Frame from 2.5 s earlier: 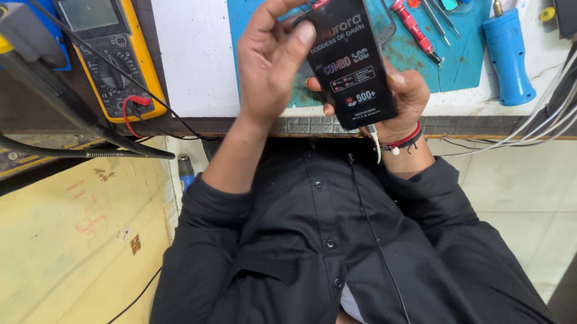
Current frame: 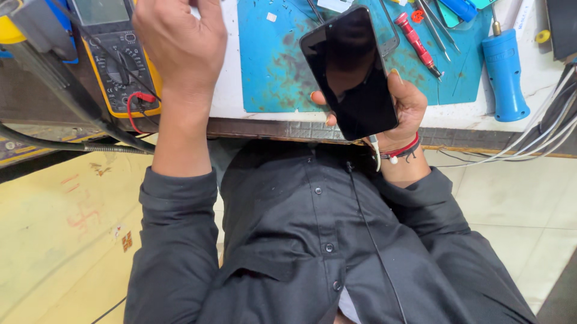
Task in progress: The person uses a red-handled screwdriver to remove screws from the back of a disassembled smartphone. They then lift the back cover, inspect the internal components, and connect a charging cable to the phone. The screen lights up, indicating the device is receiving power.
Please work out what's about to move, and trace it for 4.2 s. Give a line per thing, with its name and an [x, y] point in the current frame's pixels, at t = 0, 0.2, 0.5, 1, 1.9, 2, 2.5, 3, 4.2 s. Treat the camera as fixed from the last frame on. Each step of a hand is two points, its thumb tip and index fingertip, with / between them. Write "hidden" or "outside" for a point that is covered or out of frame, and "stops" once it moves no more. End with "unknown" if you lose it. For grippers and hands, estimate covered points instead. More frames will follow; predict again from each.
smartphone with open back: [348, 74] [348, 74] [348, 72] [302, 117] [331, 130] [330, 130] [276, 84] [253, 83] [278, 90]
white charging cable: [377, 153] [377, 153] [376, 153] [369, 167] [356, 193] [355, 192] [347, 146] [339, 141] [345, 160]
left hand: outside/[188, 8] outside/[190, 0] [239, 42]/[252, 39] [235, 129]/[329, 82] [269, 135]/[361, 120] [268, 130]/[360, 116] [192, 99]/[297, 48] [163, 110]/[265, 43] [191, 119]/[306, 59]
right hand: [399, 72]/[348, 59] [400, 72]/[350, 55] [400, 76]/[349, 51] [316, 158]/[327, 110] [358, 118]/[359, 107] [358, 115]/[358, 104] [334, 149]/[340, 134] [340, 141]/[331, 139] [351, 129]/[351, 111]

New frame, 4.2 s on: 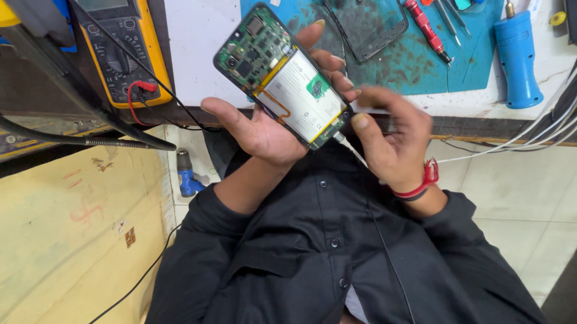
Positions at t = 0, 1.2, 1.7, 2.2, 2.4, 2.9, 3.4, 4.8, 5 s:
smartphone with open back: [283, 76] [325, 88] [318, 87] [324, 89] [326, 93] [321, 88] [427, 12] outside outside
white charging cable: [352, 149] [463, 159] [455, 161] [452, 162] [455, 162] [452, 163] [397, 121] [414, 97] [415, 97]
left hand: [194, 107]/[311, 43] [284, 97]/[341, 62] [272, 81]/[337, 51] [281, 88]/[344, 54] [286, 103]/[346, 56] [281, 91]/[334, 42] [300, 76]/[302, 31] [354, 91]/[334, 94] [355, 88]/[337, 92]
right hand: [358, 117]/[357, 99] [311, 158]/[341, 63] [316, 160]/[344, 67] [305, 180]/[325, 90] [306, 183]/[329, 96] [307, 152]/[336, 80] [470, 34]/outside outside outside

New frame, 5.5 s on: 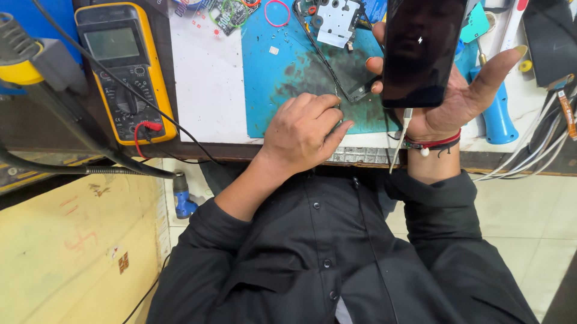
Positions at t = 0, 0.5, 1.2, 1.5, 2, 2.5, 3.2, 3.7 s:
smartphone with open back: [420, 40] [420, 40] [420, 40] [419, 39] [402, 39] stops
left hand: [348, 124]/[338, 118] [348, 128]/[342, 115] [350, 131]/[351, 98] [349, 127]/[346, 99] stops
right hand: [536, 54]/[418, 17] [537, 54]/[416, 20] [535, 54]/[416, 20] [533, 54]/[415, 19] [512, 60]/[400, 15] [508, 58]/[393, 12] [512, 58]/[393, 17] [518, 61]/[388, 19]

